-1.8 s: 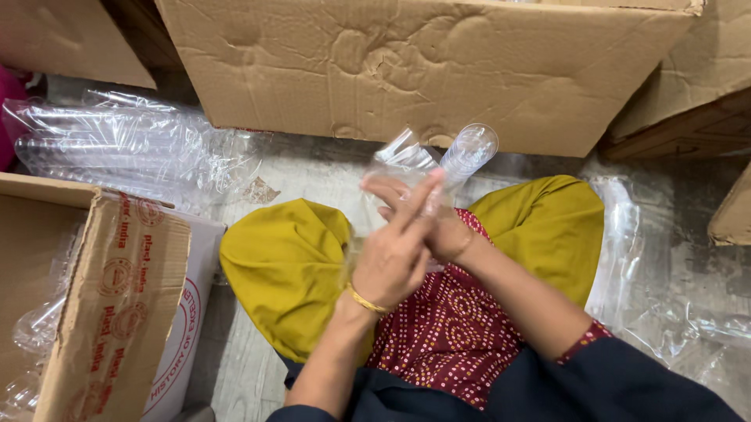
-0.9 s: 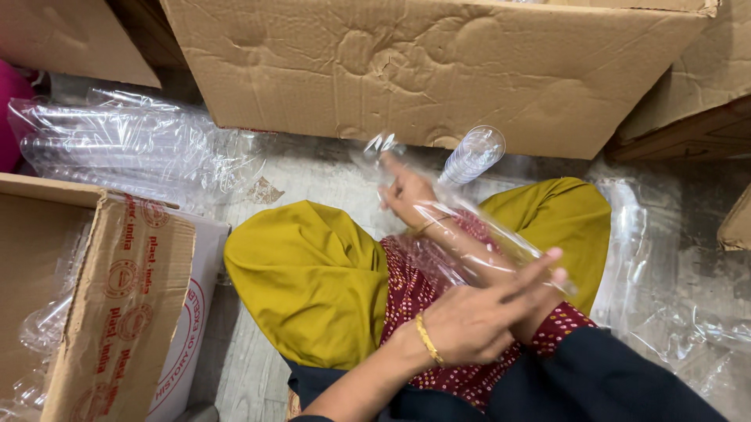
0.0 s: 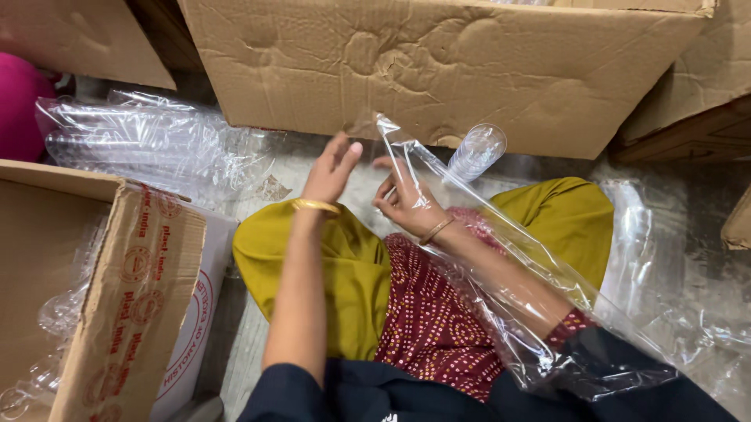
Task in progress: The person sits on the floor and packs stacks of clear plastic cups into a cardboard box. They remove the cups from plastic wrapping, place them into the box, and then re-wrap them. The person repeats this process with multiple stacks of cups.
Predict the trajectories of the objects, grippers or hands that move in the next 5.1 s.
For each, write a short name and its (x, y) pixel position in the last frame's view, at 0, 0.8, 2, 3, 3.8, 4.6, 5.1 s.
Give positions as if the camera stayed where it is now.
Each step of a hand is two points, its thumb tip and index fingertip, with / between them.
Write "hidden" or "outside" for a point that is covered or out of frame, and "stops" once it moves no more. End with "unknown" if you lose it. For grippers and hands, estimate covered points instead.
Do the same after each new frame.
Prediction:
clear plastic bag: (516, 281) (375, 184) (383, 204) (411, 200) stops
short stack of clear cups: (475, 155) (475, 155) (475, 155) (472, 125) (394, 21) (371, 92) (375, 104)
large open cardboard box: (428, 73) (428, 73) (428, 73) (428, 73) (436, 44) (421, 60) (415, 75)
left hand: (365, 151)/(354, 136) (295, 169)/(272, 147) (367, 215)/(356, 217) (436, 184)/(428, 132) (411, 67)/(386, 23) (391, 168)/(388, 147) (391, 181)/(388, 159)
right hand: (377, 207)/(380, 175) (380, 239)/(371, 217) (484, 200)/(478, 199) (448, 177)/(451, 142) (457, 91)/(467, 57) (475, 32)/(493, 41) (452, 39)/(520, 23)

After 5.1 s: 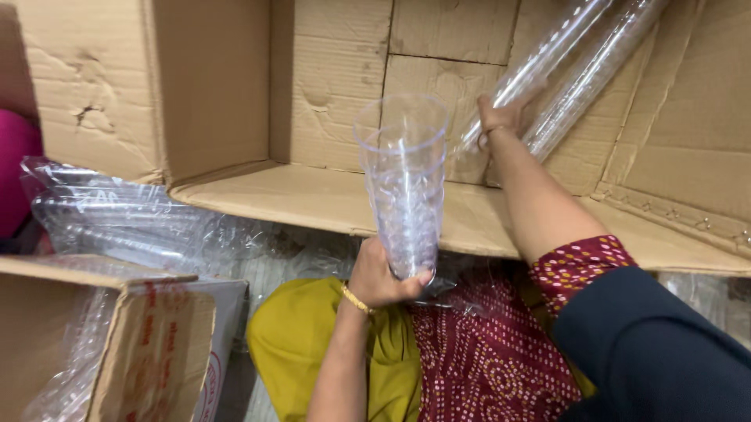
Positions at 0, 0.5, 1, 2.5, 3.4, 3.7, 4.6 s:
short stack of clear cups: (405, 188) (398, 129) (410, 81) (460, 276) (459, 238) (476, 245) (486, 235)
long stack of clear cups: (534, 68) (621, 170) outside (606, 298) (600, 193) (699, 305) (641, 198)
large open cardboard box: (434, 129) (457, 126) (439, 129) stops
left hand: (425, 278)/(420, 248) (429, 222)/(419, 195) (445, 150)/(406, 93) (469, 320)/(451, 267) (469, 308)/(439, 251) (486, 313)/(445, 257) (491, 311)/(452, 271)
right hand: (476, 95)/(549, 81) (580, 76)/(619, 35) (735, 154)/(722, 55) (482, 240)/(558, 175) (498, 300)/(503, 258) (497, 348)/(504, 302) (520, 305)/(547, 246)

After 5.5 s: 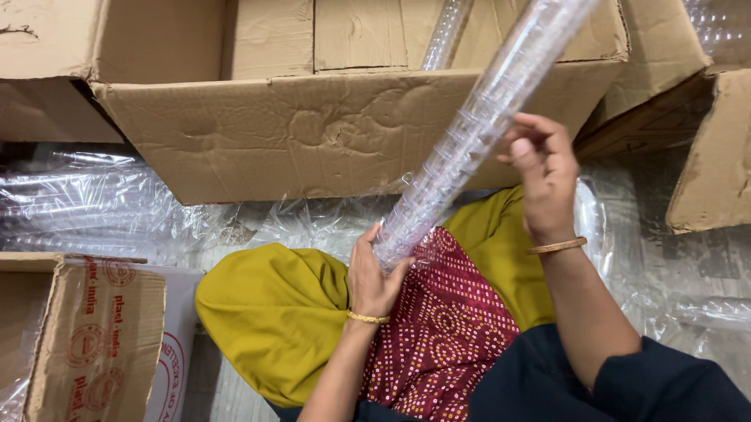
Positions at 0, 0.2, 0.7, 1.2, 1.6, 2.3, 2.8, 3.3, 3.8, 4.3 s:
clear plastic bag: (329, 225) (329, 225) (329, 225) (329, 225) (329, 225) (360, 212) (358, 211) (446, 311) (493, 293) (493, 293)
short stack of clear cups: (425, 199) (439, 210) (452, 221) (388, 174) (454, 167) (507, 197) (474, 244) (405, 294) (392, 252) (392, 252)
long stack of clear cups: (528, 59) (605, 79) (689, 124) (518, 201) (516, 245) (516, 245) (516, 245) (516, 245) (516, 245) (554, 202)
left hand: (411, 259)/(374, 225) (402, 263)/(377, 229) (402, 266)/(383, 230) (396, 257)/(391, 221) (435, 233)/(434, 198) (337, 196)/(346, 185) (362, 230)/(391, 169) (554, 301)/(565, 272) (388, 218)/(387, 200) (408, 222)/(408, 200)
right hand: (513, 143)/(523, 115) (535, 138)/(544, 114) (605, 157)/(614, 120) (469, 267)/(512, 227) (450, 279)/(471, 227) (533, 277)/(577, 232) (556, 277)/(555, 227) (445, 359)/(419, 328) (584, 229)/(584, 217) (559, 170)/(588, 149)

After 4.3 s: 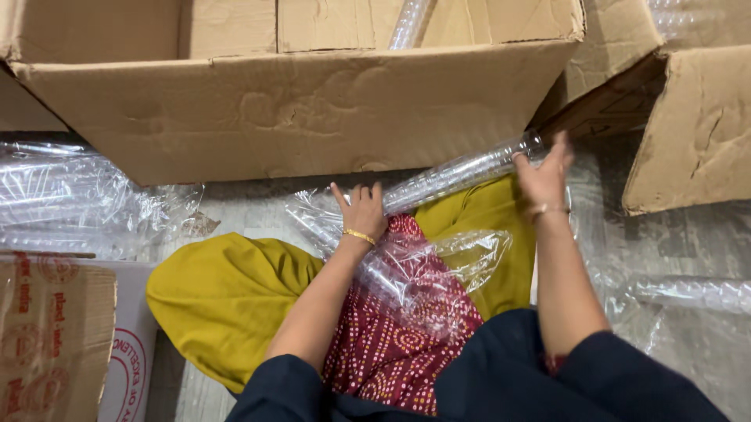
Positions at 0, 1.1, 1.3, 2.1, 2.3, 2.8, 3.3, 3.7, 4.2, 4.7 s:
long stack of clear cups: (460, 175) (379, 107) (384, 112) (422, 126) (425, 137) (440, 161) (453, 192) (385, 191) (321, 147) (527, 172)
single clear plastic cup: hidden hidden hidden hidden hidden hidden (528, 134) (617, 109) (403, 192) (408, 194)
left hand: (376, 209)/(375, 186) (415, 210)/(383, 184) (405, 223)/(389, 197) (413, 264)/(395, 219) (412, 271)/(393, 224) (409, 289)/(385, 232) (372, 280)/(354, 230) (360, 278)/(326, 231) (353, 252)/(325, 211) (466, 289)/(462, 236)
right hand: (521, 153)/(549, 132) (404, 274)/(416, 226) (411, 257)/(413, 217) (429, 232)/(441, 185) (441, 219)/(454, 159) (478, 192)/(495, 149) (531, 147)/(528, 113) (620, 125)/(652, 98) (400, 209)/(411, 168) (485, 291)/(502, 221)

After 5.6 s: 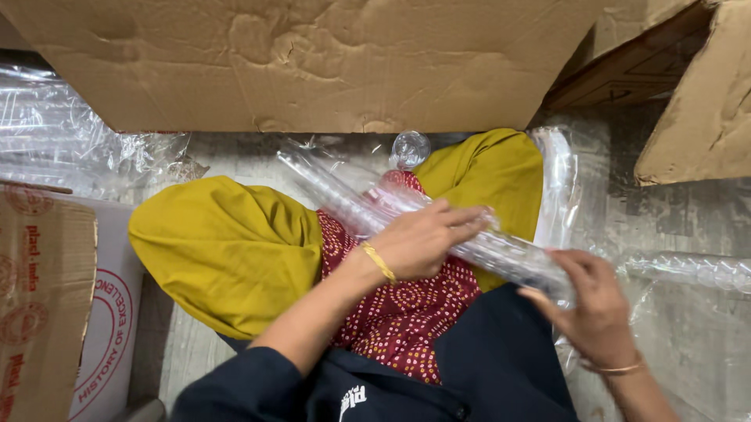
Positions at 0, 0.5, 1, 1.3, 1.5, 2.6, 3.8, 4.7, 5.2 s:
clear plastic bag: (381, 205) (394, 207) (403, 211) stops
long stack of clear cups: (487, 244) (385, 203) (402, 220) stops
long stack of clear cups: outside outside outside outside outside (424, 2) (398, 57) (388, 54) (403, 55)
single clear plastic cup: (410, 150) (410, 150) (407, 154) (408, 165) (414, 154) (376, 140) hidden hidden hidden
left hand: (444, 252)/(486, 218) (463, 260)/(519, 229) (412, 184)/(399, 171) (408, 196)/(408, 186) (412, 195)/(422, 175) (399, 158)/(378, 105) (394, 195)/(385, 159) (385, 186)/(343, 155) (390, 192)/(355, 166)
right hand: (526, 292)/(551, 253) (422, 262)/(431, 222) (561, 33)/(573, 1) outside/(436, 5) (388, 9)/(423, 21) (413, 30)/outside (395, 229)/(385, 195) (382, 200)/(381, 170) (390, 155)/(403, 92)

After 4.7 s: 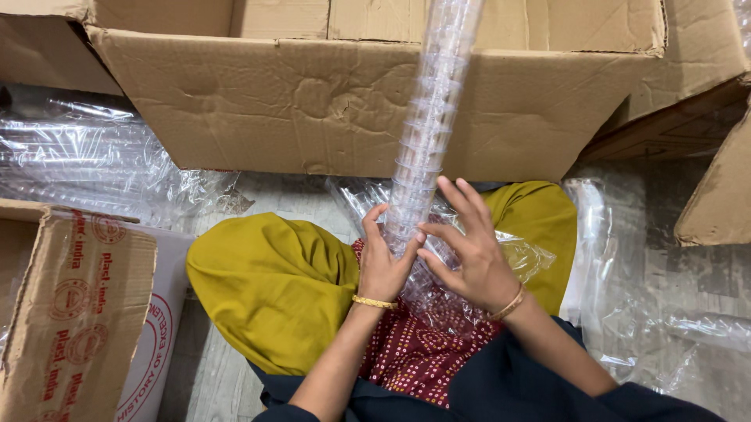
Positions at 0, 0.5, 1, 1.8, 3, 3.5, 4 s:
clear plastic bag: (440, 264) (440, 264) (440, 264) (440, 264) (440, 264) (435, 250) (481, 274)
short stack of clear cups: (364, 220) (364, 220) (364, 220) (364, 220) (364, 220) (364, 220) (430, 289)
long stack of clear cups: (428, 262) (428, 262) (428, 262) (428, 262) (428, 262) (428, 262) (453, 259)
long stack of clear cups: (432, 117) (445, 117) (446, 115) (555, 124) (625, 227) (537, 327) (522, 268)
left hand: (422, 236)/(383, 204) (426, 243)/(393, 214) (426, 247)/(394, 219) (413, 249)/(381, 209) (514, 298)/(516, 280) (526, 307)/(541, 285) (607, 406)/(642, 386)
right hand: (423, 254)/(424, 226) (431, 211)/(447, 155) (441, 183)/(455, 148) (585, 115)/(593, 66) (587, 312)/(644, 285) (601, 393)/(580, 357) (555, 307)/(572, 264)

